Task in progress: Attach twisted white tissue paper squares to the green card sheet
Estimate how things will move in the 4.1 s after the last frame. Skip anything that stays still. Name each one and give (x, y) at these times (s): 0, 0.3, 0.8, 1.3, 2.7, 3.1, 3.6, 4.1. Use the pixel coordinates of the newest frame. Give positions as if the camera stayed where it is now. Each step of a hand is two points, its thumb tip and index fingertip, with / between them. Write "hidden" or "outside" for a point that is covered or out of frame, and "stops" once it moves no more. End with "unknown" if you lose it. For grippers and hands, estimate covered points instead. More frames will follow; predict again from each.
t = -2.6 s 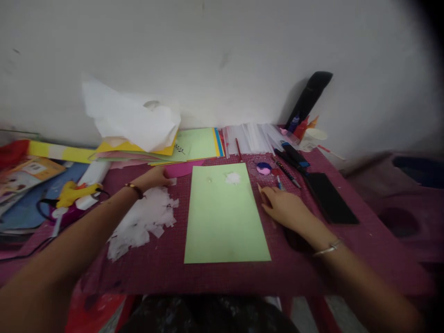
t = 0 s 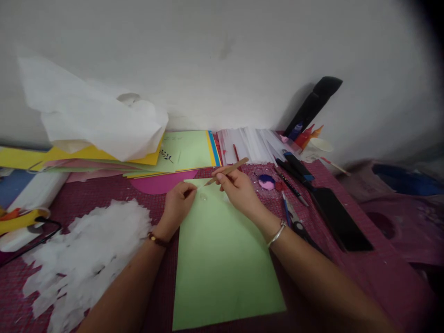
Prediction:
wooden stick: (227, 171) (222, 174) (219, 171) (216, 174) (223, 169) (217, 174) (217, 174) (223, 169)

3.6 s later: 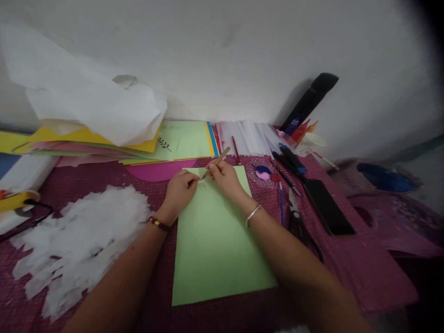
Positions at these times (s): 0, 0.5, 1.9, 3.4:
wooden stick: (216, 163) (222, 157) (233, 149) (218, 165)
white tissue paper square: hidden hidden (116, 175) (206, 180)
left hand: (195, 181)/(201, 182) (185, 181)/(193, 177) (117, 172)/(105, 179) (202, 179)/(198, 184)
right hand: (210, 164)/(207, 168) (215, 159)/(212, 164) (224, 151)/(220, 154) (213, 167)/(210, 169)

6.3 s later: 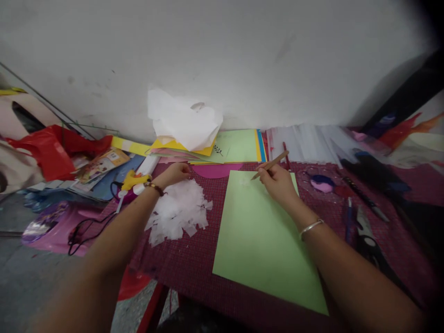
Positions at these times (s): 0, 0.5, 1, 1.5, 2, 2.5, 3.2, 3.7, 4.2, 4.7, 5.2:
wooden stick: (270, 165) (268, 165) (268, 164) (267, 168) (263, 172) (261, 174) (264, 172) (263, 172) (266, 169) (280, 163) (270, 167)
white tissue paper square: hidden hidden hidden (243, 171) (236, 172) (240, 175) (241, 176) (241, 176) (241, 174) (242, 175) (253, 181)
right hand: (260, 170)/(257, 170) (260, 170)/(256, 170) (259, 169)/(255, 171) (259, 172)/(256, 173) (256, 175)/(253, 175) (254, 176)/(250, 177) (257, 174)/(254, 175) (257, 175)/(253, 176) (258, 172)/(255, 174) (273, 162)/(268, 165) (262, 168)/(259, 172)

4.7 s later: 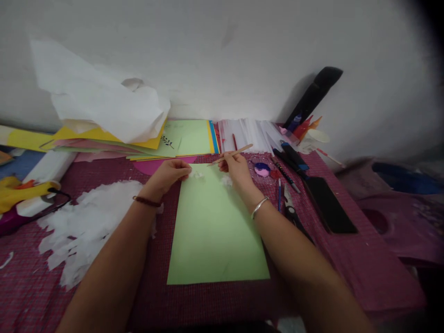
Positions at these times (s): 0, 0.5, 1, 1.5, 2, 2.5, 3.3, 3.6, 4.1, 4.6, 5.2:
wooden stick: (230, 154) (221, 159) (215, 165) (219, 163) (218, 165) (223, 156) (222, 160) (222, 160) (221, 160) (220, 156) (142, 196)
white tissue paper square: (194, 170) (205, 175) (200, 170) (197, 171) (198, 171) (198, 176) stops
white tissue paper square: hidden hidden hidden hidden hidden hidden hidden hidden hidden (113, 172) (121, 210)
left hand: (194, 171)/(190, 173) (203, 174)/(204, 178) (199, 167)/(200, 169) (195, 166)/(192, 171) (195, 166)/(192, 171) (194, 168)/(194, 174) (118, 177)/(114, 181) (130, 184)/(134, 183) (132, 183)/(130, 183) (106, 177)/(103, 179) (122, 214)/(121, 211)
right hand: (224, 154)/(220, 157) (214, 161)/(212, 165) (210, 167)/(206, 168) (214, 164)/(211, 167) (213, 164)/(211, 166) (222, 153)/(221, 158) (213, 157)/(217, 161) (214, 157)/(217, 160) (213, 157)/(215, 161) (210, 155)/(208, 159) (124, 212)/(134, 202)

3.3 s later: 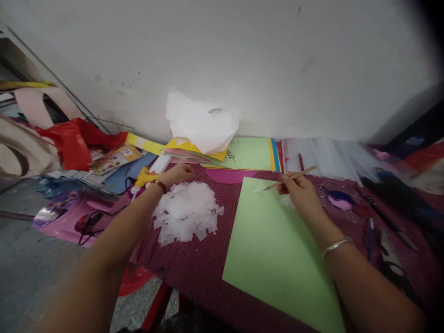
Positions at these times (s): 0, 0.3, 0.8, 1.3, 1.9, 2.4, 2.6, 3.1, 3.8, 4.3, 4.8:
wooden stick: (289, 179) (289, 179) (288, 179) (290, 175) (220, 195) (217, 197) (228, 199) (269, 193) (270, 197) (282, 195) (284, 194)
white tissue paper square: hidden hidden hidden (199, 173) (204, 202) (204, 201) (214, 202) (251, 196) (256, 198) (262, 195) (263, 193)
left hand: (197, 178)/(194, 179) (201, 184)/(204, 184) (205, 184)/(203, 184) (195, 176)/(193, 177) (203, 205)/(202, 203) (186, 204)/(188, 201) (197, 201)/(202, 193) (249, 193)/(240, 198) (257, 194)/(249, 197) (262, 197)/(261, 198) (265, 198)/(263, 184)
right hand: (279, 175)/(282, 179) (280, 174)/(282, 178) (279, 174)/(281, 179) (279, 173)/(275, 176) (208, 204)/(213, 199) (205, 204)/(212, 200) (216, 206)/(223, 201) (255, 202)/(262, 197) (256, 204)/(262, 199) (267, 195)/(275, 193) (269, 194)/(277, 193)

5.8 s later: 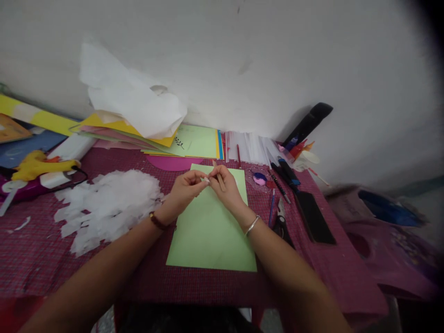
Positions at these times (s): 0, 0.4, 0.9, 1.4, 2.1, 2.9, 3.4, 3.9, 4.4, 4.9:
wooden stick: (219, 176) (218, 177) (221, 175) (219, 177) (221, 175) (229, 169) (224, 173) (221, 174) (230, 171) (231, 170)
left hand: (210, 182)/(208, 179) (208, 181)/(204, 183) (201, 185)/(200, 178) (206, 180)/(199, 183) (199, 174)/(194, 175) (210, 173)/(210, 177) (210, 173)/(210, 178) (203, 167)/(201, 171) (202, 164)/(200, 166) (158, 165)/(153, 167)
right hand: (209, 178)/(213, 177) (209, 178)/(213, 176) (211, 177)/(216, 175) (210, 178)/(213, 177) (212, 174)/(215, 172) (227, 165)/(227, 169) (220, 172)/(220, 175) (217, 174)/(216, 177) (228, 166)/(228, 170) (225, 165)/(226, 171)

